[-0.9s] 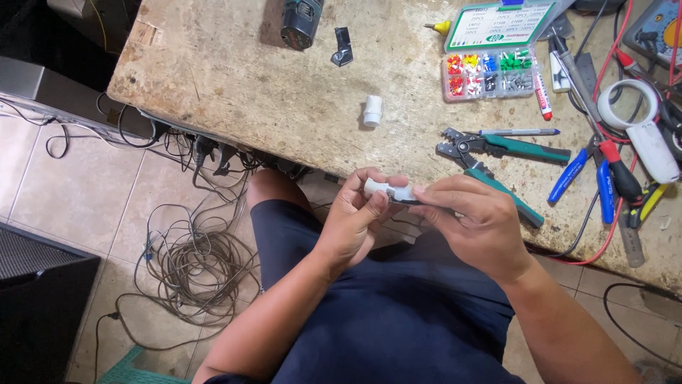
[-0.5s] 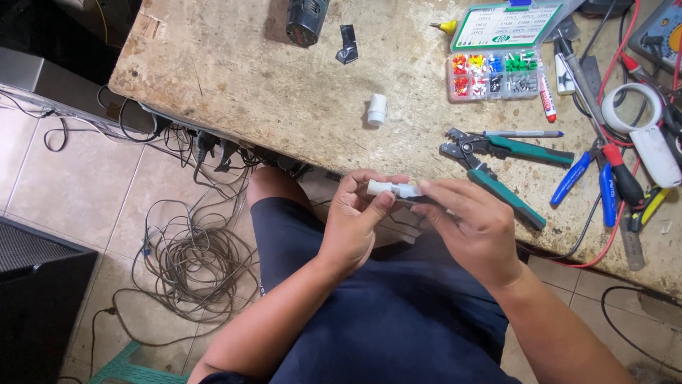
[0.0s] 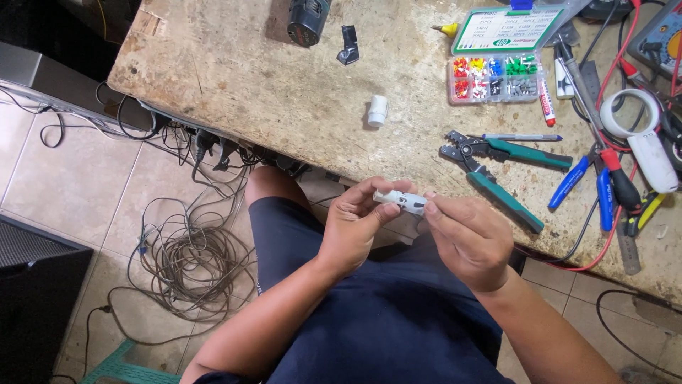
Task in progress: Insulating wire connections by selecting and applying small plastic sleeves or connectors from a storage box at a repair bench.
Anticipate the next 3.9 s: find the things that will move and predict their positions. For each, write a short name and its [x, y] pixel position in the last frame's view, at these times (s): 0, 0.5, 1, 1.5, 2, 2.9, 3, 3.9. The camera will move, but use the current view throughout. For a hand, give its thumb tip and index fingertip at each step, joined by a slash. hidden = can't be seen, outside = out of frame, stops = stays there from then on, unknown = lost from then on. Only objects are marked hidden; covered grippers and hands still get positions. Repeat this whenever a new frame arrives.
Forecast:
white plastic plug connector: [401, 201] [411, 193] [411, 200] [412, 205] [408, 207] [413, 201] [407, 201] [383, 199]
left hand: [400, 204]/[393, 187] [415, 198]/[408, 179] [404, 206]/[398, 189] [409, 211]/[402, 194] [406, 212]/[402, 192] [418, 211]/[411, 179] [418, 215]/[403, 177] [392, 207]/[377, 175]
right hand: [426, 204]/[419, 211] [427, 199]/[428, 189] [429, 208]/[435, 198] [428, 216]/[437, 202] [425, 215]/[423, 206] [427, 216]/[431, 197] [421, 218]/[424, 195] [397, 220]/[401, 199]

